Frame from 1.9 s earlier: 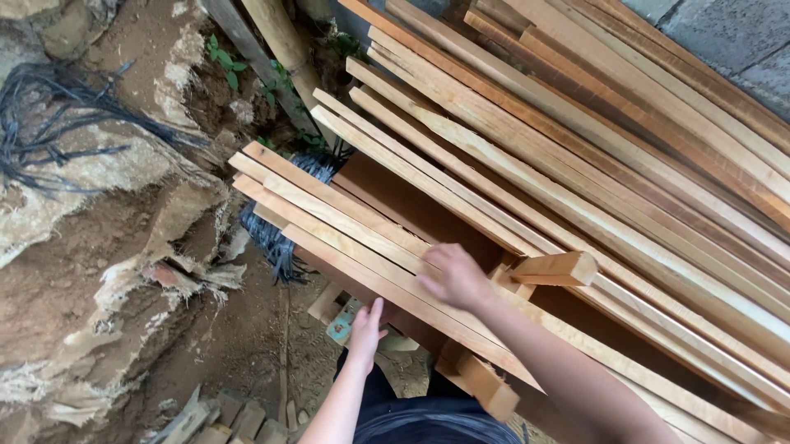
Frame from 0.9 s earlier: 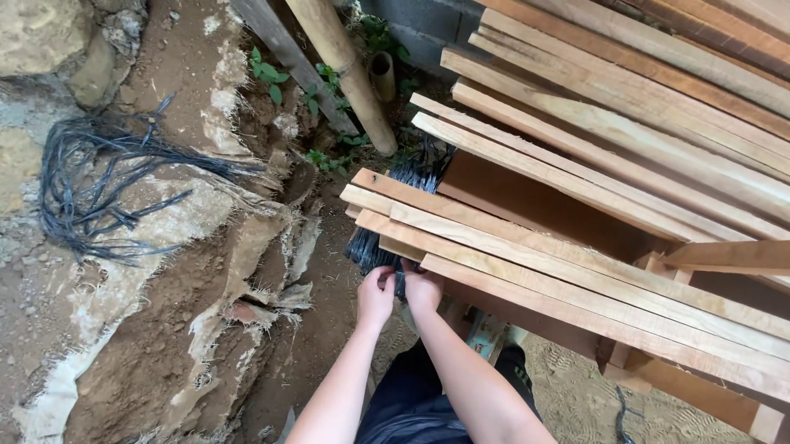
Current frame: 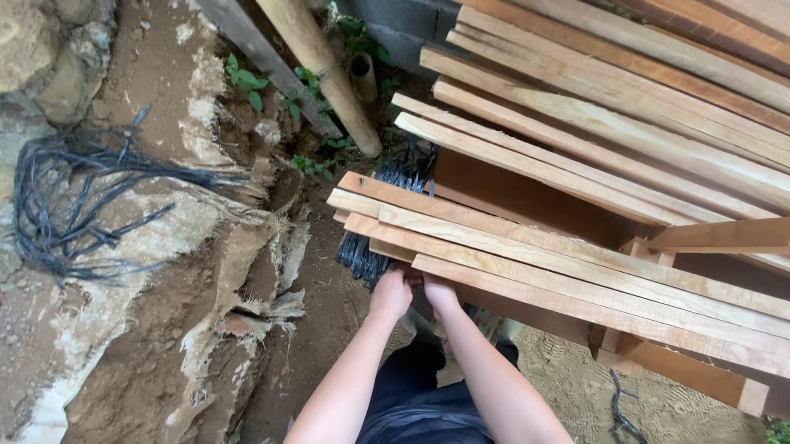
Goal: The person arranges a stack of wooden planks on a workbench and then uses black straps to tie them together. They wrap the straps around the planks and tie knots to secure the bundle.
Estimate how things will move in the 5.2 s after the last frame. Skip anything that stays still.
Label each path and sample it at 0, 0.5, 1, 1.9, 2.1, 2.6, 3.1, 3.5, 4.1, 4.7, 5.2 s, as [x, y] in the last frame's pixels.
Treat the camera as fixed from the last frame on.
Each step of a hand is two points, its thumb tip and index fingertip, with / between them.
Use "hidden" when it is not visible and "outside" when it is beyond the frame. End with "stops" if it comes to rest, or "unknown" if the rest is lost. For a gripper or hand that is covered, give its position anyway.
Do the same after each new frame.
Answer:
black plastic tying strap: [418, 289] [467, 300] [628, 240] [570, 233] [567, 228] [539, 210] [618, 282] [625, 282] [629, 296] [642, 277] [635, 222]
left hand: [406, 281]/[406, 271] [410, 280]/[405, 265] [428, 280]/[424, 279] [535, 288]/[521, 282] [518, 305]/[515, 292] [498, 287]/[510, 277] [496, 279]/[509, 271] [489, 290]/[504, 271] [552, 322]/[549, 313] [573, 355]/[565, 337] [588, 320]/[579, 307]
right hand: [423, 264]/[423, 266] [497, 318]/[505, 332] [620, 225]/[615, 236] [552, 246]/[554, 243] [556, 232]/[544, 232] [540, 218]/[537, 232] [531, 228]/[534, 233] [533, 218]/[530, 234] [594, 233]/[588, 229] [623, 248]/[607, 242] [618, 248]/[602, 244]

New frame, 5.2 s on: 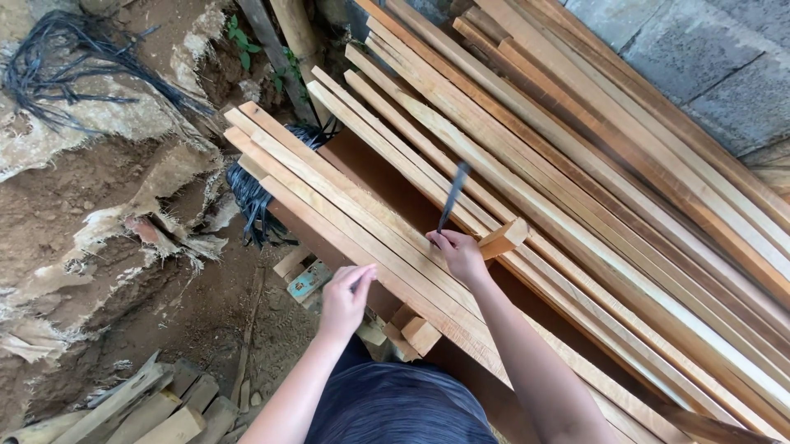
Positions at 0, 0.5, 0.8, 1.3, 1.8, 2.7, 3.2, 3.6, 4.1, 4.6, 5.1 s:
black plastic tying strap: [447, 216] [422, 233] [410, 262] [427, 246] [419, 253] [428, 252] [428, 246] [438, 241] [439, 242] [441, 241] [428, 254]
left hand: [372, 273]/[376, 267] [437, 233]/[439, 229] [443, 229]/[444, 227] [441, 244]/[435, 244] [438, 244]/[431, 243] [418, 263]/[406, 279] [425, 250]/[416, 259] [439, 237]/[424, 247] [436, 242]/[432, 247] [436, 243]/[430, 249] [425, 258]/[416, 272]
right hand: [434, 238]/[430, 236] [428, 251]/[424, 246] [432, 245]/[429, 242] [439, 233]/[433, 241] [437, 248]/[437, 241] [444, 236]/[439, 247] [433, 242]/[431, 243] [437, 243]/[436, 257] [443, 238]/[436, 246] [445, 233]/[437, 240] [435, 240]/[430, 244]

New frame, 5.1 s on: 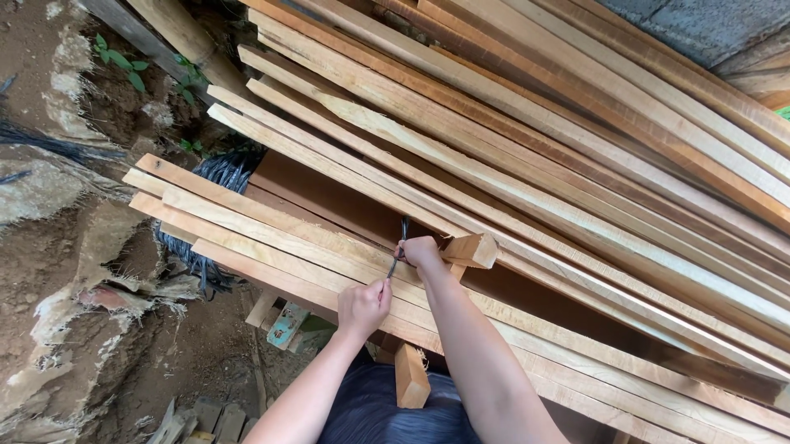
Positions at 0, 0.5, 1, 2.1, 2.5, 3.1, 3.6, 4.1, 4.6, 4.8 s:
left hand: [388, 280]/[383, 296] [382, 278]/[379, 296] [392, 245]/[382, 258] [388, 268]/[381, 284] [386, 242]/[376, 240] [389, 256]/[387, 252] [399, 276]/[389, 277] [388, 281]/[382, 260] [383, 288]/[385, 281] [385, 285]/[385, 278]
right hand: [400, 240]/[396, 247] [403, 235]/[396, 243] [403, 235]/[396, 242] [394, 239]/[389, 249] [390, 236]/[389, 250] [400, 247]/[395, 254] [409, 248]/[399, 235] [397, 263]/[393, 259] [411, 235]/[405, 243] [410, 232]/[405, 238]

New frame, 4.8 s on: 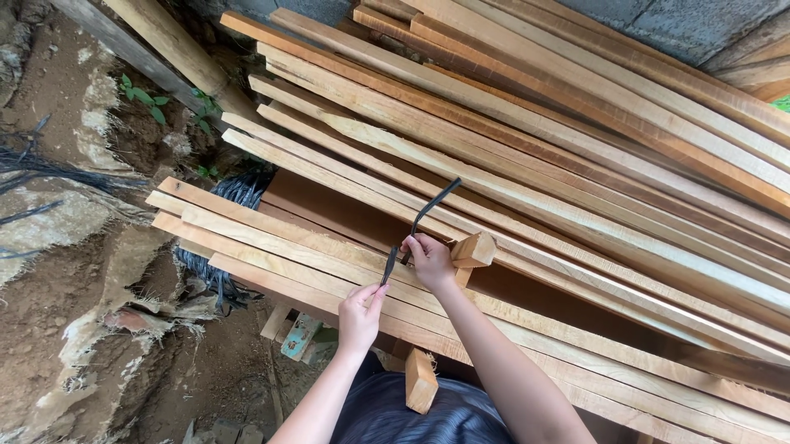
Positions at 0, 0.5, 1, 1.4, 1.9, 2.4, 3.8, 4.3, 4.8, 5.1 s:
left hand: [385, 290]/[385, 284] [400, 249]/[396, 246] [392, 251]/[384, 245] [394, 262]/[394, 259] [394, 262]/[396, 262] [392, 259]/[396, 264] [401, 270]/[400, 267] [409, 275]/[402, 275] [382, 256]/[386, 258] [383, 257]/[392, 254]
right hand: [409, 238]/[405, 245] [393, 266]/[386, 261] [394, 258]/[397, 273] [400, 251]/[397, 258] [397, 267]/[396, 256] [399, 269]/[395, 257] [412, 270]/[403, 261] [406, 280]/[397, 276] [400, 282]/[401, 274] [400, 274]/[392, 263]

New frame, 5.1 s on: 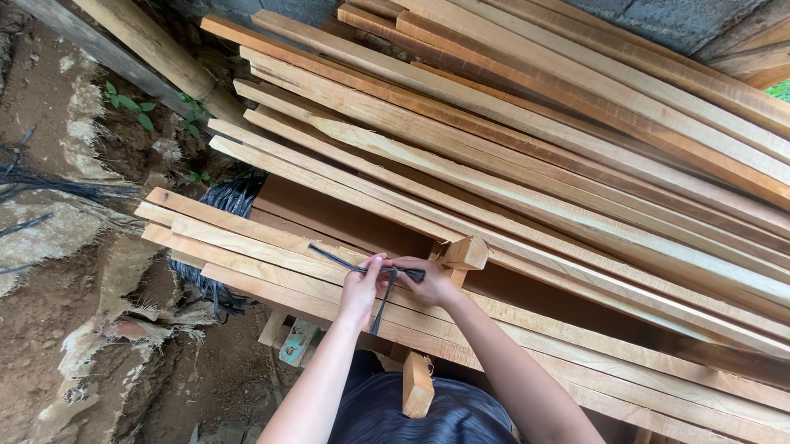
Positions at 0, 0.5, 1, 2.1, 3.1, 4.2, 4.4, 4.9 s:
black plastic tying strap: [389, 274] [394, 267] [391, 278] [400, 273] [388, 292] [386, 290] [391, 284] [391, 291]
left hand: [377, 260]/[387, 257] [387, 272]/[386, 281] [395, 304]/[384, 308] [396, 295]/[396, 298] [387, 299]/[380, 276] [380, 274]/[390, 281] [381, 292]/[389, 287] [387, 298]/[391, 295]
right hand: [395, 277]/[386, 266] [406, 251]/[398, 251] [401, 252]/[400, 259] [399, 260]/[399, 267] [399, 250]/[399, 263] [407, 249]/[402, 259] [402, 241]/[395, 250] [393, 248]/[389, 254]

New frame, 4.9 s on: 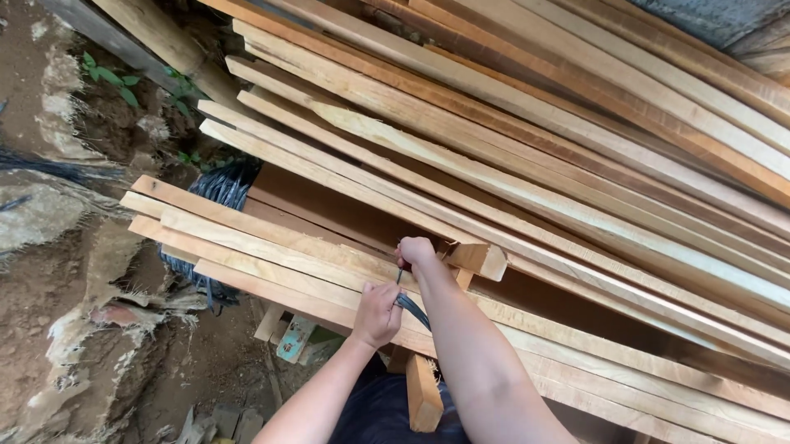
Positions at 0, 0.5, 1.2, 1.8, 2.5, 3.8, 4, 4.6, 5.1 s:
black plastic tying strap: [401, 290] [389, 292] [389, 296] [394, 280] [395, 262] [407, 271] [407, 268] [404, 271] [410, 261]
left hand: [400, 300]/[404, 297] [397, 306]/[374, 271] [393, 300]/[394, 279] [397, 284]/[397, 270] [393, 267]/[394, 275] [400, 281]/[398, 282] [400, 280]/[398, 282] [404, 280]/[400, 287] [406, 277]/[402, 283]
right hand: [402, 244]/[398, 250] [403, 244]/[398, 249] [402, 245]/[397, 252] [401, 247]/[396, 252] [404, 244]/[398, 251] [399, 247]/[393, 253] [399, 248]/[392, 252] [403, 263]/[400, 267] [407, 247]/[405, 258]

